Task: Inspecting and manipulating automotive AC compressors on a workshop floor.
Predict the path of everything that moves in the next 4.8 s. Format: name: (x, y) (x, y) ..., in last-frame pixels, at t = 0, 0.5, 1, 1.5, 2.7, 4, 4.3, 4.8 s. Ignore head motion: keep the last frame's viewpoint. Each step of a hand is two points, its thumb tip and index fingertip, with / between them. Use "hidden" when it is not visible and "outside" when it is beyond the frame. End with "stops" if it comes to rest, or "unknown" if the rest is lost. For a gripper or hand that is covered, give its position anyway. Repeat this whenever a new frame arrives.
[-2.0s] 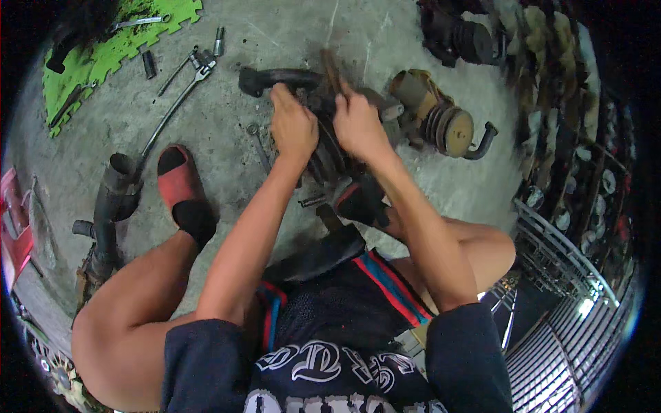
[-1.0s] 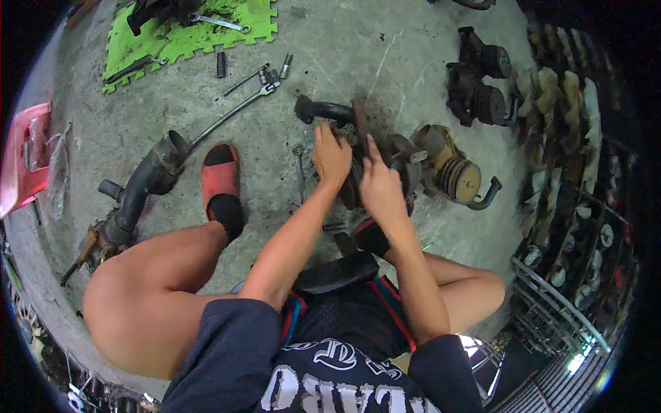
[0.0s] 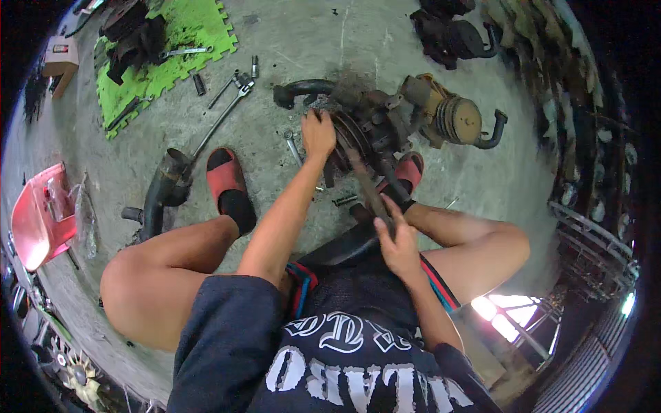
rusty flat metal file: (367, 186) (281, 128) (274, 87) (252, 111) (276, 88) (270, 110) (272, 89) (270, 130)
left hand: (322, 111)/(314, 112) (281, 152)/(298, 162) (264, 103)/(261, 105) (243, 129)/(243, 131) (270, 102)/(267, 107) (276, 129)/(277, 134) (270, 104)/(270, 110) (262, 149)/(255, 153)
right hand: (380, 220)/(386, 199) (289, 157)/(297, 150) (322, 137)/(327, 126) (334, 135)/(336, 125) (334, 133)/(337, 125) stops

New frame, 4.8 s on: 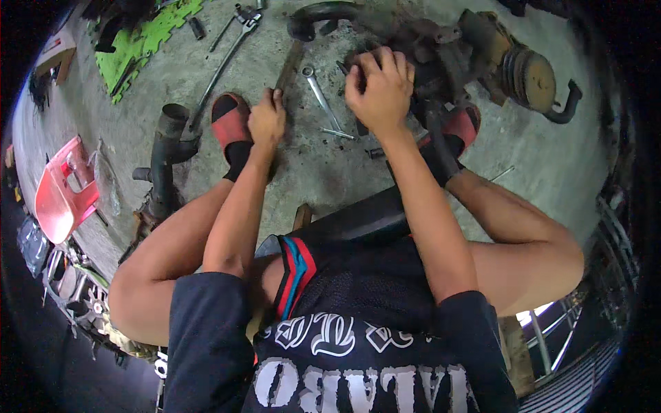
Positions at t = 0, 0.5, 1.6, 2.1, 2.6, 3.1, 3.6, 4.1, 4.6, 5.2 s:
rusty flat metal file: (288, 68) (296, 42) (291, 44) (291, 46) (277, 48) (316, 57) (240, 65) (340, 19) (380, 32) (366, 12)
dark grimy pump with pulley and curved pipe: (413, 64) (421, 75) (425, 75) (427, 80) (413, 58) (405, 62) (413, 66) (409, 65) (409, 71) (399, 59)
left hand: (279, 90)/(273, 94) (279, 54)/(270, 58) (274, 51)/(264, 51) (266, 57)/(258, 56) (272, 67)/(277, 75) (334, 80)/(325, 79) (253, 83)/(258, 92) (329, 35)/(310, 45) (369, 52)/(354, 54) (356, 36)/(339, 40)
right hand: (356, 69)/(362, 61) (355, 71)/(361, 61) (359, 72)/(368, 58) (357, 73)/(366, 62) (352, 70)/(358, 58) (342, 78)/(350, 61) (340, 85)/(347, 66) (353, 99)/(367, 75) (347, 98)/(364, 76) (336, 93)/(353, 68)

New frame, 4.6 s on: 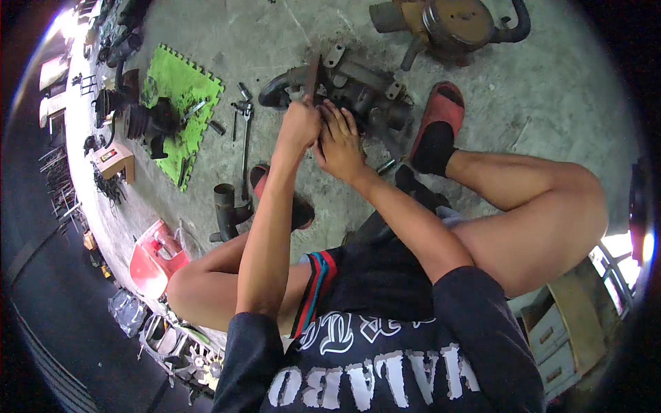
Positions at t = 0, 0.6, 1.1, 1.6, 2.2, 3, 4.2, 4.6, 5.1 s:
rusty flat metal file: (312, 80) (300, 69) (305, 68) (301, 105) (334, 118) (350, 125) (361, 61) (413, 121) (403, 118)
dark grimy pump with pulley and curved pipe: (351, 93) (337, 90) (343, 89) (345, 91) (346, 91) (360, 92) (375, 107) (348, 95) (346, 96)
left hand: (310, 100)/(309, 105) (304, 91)/(299, 99) (312, 96)/(307, 95) (289, 128)/(283, 143) (338, 144)/(319, 127) (358, 154)/(341, 130) (315, 114)/(311, 100) (333, 106)/(318, 94) (330, 107)/(307, 97)
right hand: (315, 141)/(319, 119) (305, 142)/(308, 118) (309, 138)/(312, 115) (306, 142)/(308, 117) (304, 146)/(305, 120) (308, 137)/(307, 113) (352, 91)/(339, 99) (419, 143)/(420, 142) (402, 132)/(400, 145)

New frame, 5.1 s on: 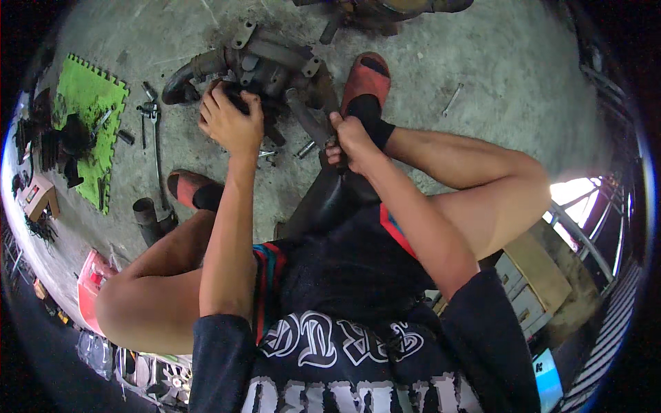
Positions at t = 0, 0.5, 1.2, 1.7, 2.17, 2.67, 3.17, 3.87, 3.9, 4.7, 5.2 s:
rusty flat metal file: (327, 95) (329, 81) (355, 80) (332, 82) (329, 80) (334, 80) (353, 53) (364, 85) (364, 84) (342, 71) (336, 72)
dark grimy pump with pulley and curved pipe: (263, 77) (264, 77) (263, 76) (261, 76) (268, 76) (258, 76) (259, 74) (255, 75) (255, 73) (253, 76) (242, 78)
left hand: (245, 91)/(219, 83) (246, 89)/(221, 81) (244, 87)/(219, 79) (244, 85)/(223, 79) (244, 84)/(211, 79) (232, 87)/(200, 87) (233, 84)/(192, 82) (229, 86)/(197, 84) (229, 86)/(197, 85) (213, 84)/(192, 81) (217, 87)/(178, 92)
right hand: (327, 110)/(326, 124) (322, 101)/(316, 118) (377, 81)/(396, 81) (352, 72)/(365, 53) (328, 83)/(334, 61) (346, 65)/(363, 51) (401, 42)/(420, 31) (367, 91)/(369, 90) (364, 92)/(365, 91) (337, 86)/(333, 81) (332, 85)/(328, 80)

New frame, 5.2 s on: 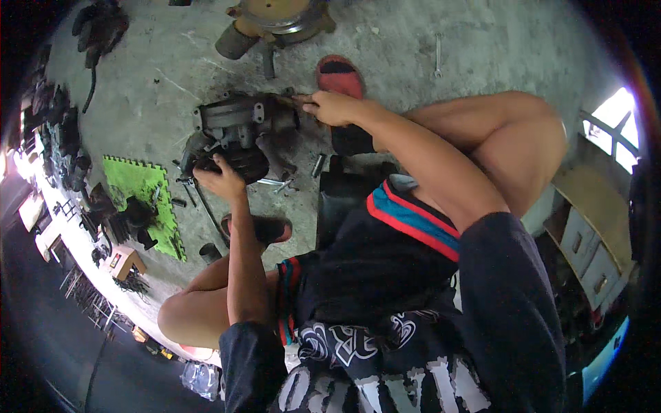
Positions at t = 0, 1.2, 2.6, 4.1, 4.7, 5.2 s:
rusty flat metal file: (289, 100) (370, 72) (371, 61) (228, 136) (194, 161) (189, 143)
dark grimy pump with pulley and curved pipe: (234, 134) (251, 123) (238, 129) (237, 123) stops
left hand: (217, 151)/(195, 163) (223, 140)/(214, 147) (239, 142)/(219, 146) (215, 148)/(216, 146) (219, 146)/(216, 145) (217, 144)/(214, 141)
right hand: (305, 107)/(305, 100) (285, 132)/(293, 139) (387, 52)/(384, 60) (262, 121)/(283, 105) (232, 135)/(244, 109) (224, 115)/(244, 90)

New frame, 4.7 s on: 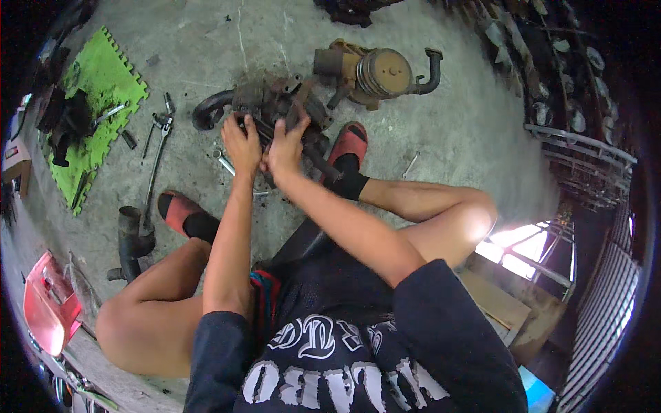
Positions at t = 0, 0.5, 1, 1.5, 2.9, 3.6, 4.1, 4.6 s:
rusty flat metal file: (296, 106) (298, 91) (309, 142) (304, 95) (298, 100) (275, 105) (275, 109) (346, 107)
dark grimy pump with pulley and curved pipe: (275, 112) (274, 109) (278, 116) (283, 120) (282, 118) (277, 115) (281, 117) (289, 118)
right hand: (280, 118)/(299, 109) (288, 99)/(309, 97) (347, 151)/(347, 130) (343, 88)/(353, 81) (361, 128)/(323, 108) (332, 121)/(298, 100) (324, 125)/(299, 106) (384, 131)/(362, 111)

